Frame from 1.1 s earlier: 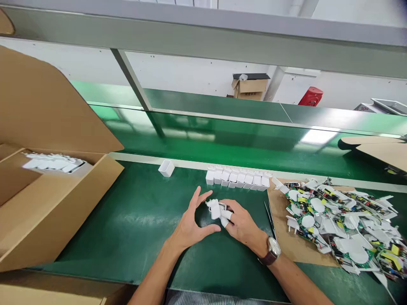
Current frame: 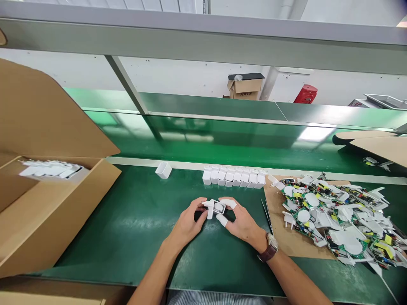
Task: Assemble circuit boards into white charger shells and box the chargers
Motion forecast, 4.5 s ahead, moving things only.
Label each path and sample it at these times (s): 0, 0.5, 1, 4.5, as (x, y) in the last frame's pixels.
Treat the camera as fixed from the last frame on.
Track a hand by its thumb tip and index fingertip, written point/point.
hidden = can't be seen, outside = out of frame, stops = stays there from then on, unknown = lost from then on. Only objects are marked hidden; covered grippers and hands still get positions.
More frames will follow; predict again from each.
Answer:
white charger with circuit board: (214, 208) (214, 207) (218, 215) (182, 200)
left hand: (206, 212)/(207, 201) (209, 214)/(205, 194) (212, 219)/(205, 198) (186, 205)/(180, 198)
right hand: (221, 216)/(219, 204) (220, 214)/(215, 205) (222, 207)/(213, 212) (210, 236)/(213, 206)

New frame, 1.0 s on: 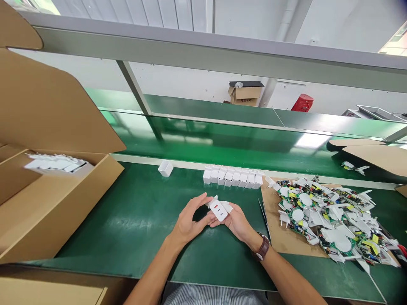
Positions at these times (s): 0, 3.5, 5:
white charger with circuit board: (218, 210) (183, 196) hidden
white charger shell: (165, 168) (165, 168) (181, 191)
left hand: (211, 214)/(206, 194) (187, 201)/(181, 194) (194, 192)/(189, 181)
right hand: (222, 203)/(213, 208) (209, 232)/(212, 203) (212, 228)/(210, 209)

